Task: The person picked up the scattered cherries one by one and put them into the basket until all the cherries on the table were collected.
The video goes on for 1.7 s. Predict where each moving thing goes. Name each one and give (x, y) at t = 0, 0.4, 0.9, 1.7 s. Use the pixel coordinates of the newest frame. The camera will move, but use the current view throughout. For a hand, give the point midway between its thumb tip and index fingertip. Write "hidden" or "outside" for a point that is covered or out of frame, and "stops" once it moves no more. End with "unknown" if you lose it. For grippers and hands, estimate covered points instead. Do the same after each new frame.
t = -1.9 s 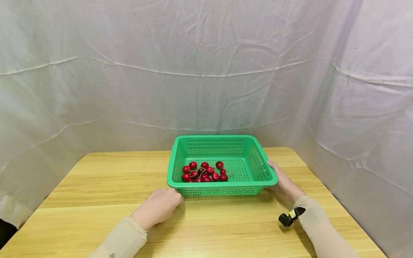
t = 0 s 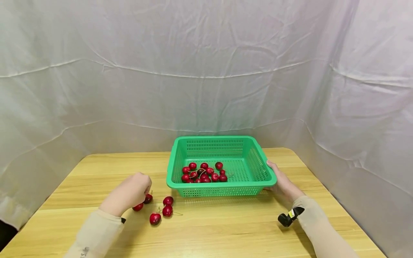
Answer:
red cherry: (138, 206) (132, 206) (144, 186) (176, 158)
left hand: (142, 193) (137, 193) (145, 176) (173, 149)

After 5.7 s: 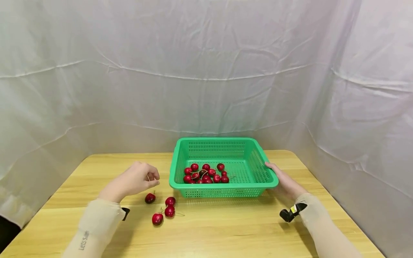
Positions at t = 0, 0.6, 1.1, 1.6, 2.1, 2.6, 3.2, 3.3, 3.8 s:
red cherry: (150, 199) (150, 198) (146, 201) (143, 201) (143, 201) (147, 192) (156, 165) (163, 159) hidden
left hand: (160, 183) (158, 192) (156, 195) (152, 192) (152, 192) (156, 184) (160, 158) (165, 154) unknown

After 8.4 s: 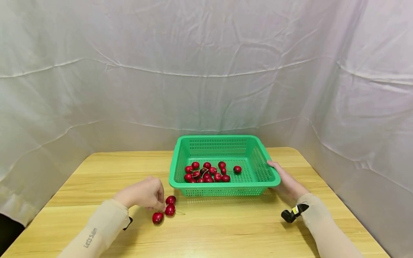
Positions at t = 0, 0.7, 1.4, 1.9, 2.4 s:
red cherry: (157, 218) (150, 215) (143, 201) (153, 184) hidden
left hand: (163, 210) (160, 209) (153, 192) (160, 175) unknown

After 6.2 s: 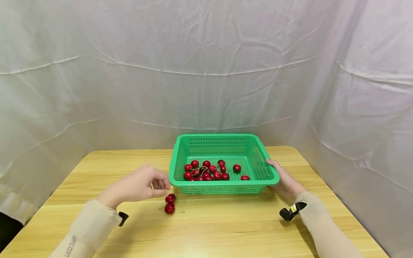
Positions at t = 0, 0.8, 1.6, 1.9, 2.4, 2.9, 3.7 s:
left hand: (169, 194) (162, 213) (161, 211) (160, 209) (158, 205) (154, 202) unknown

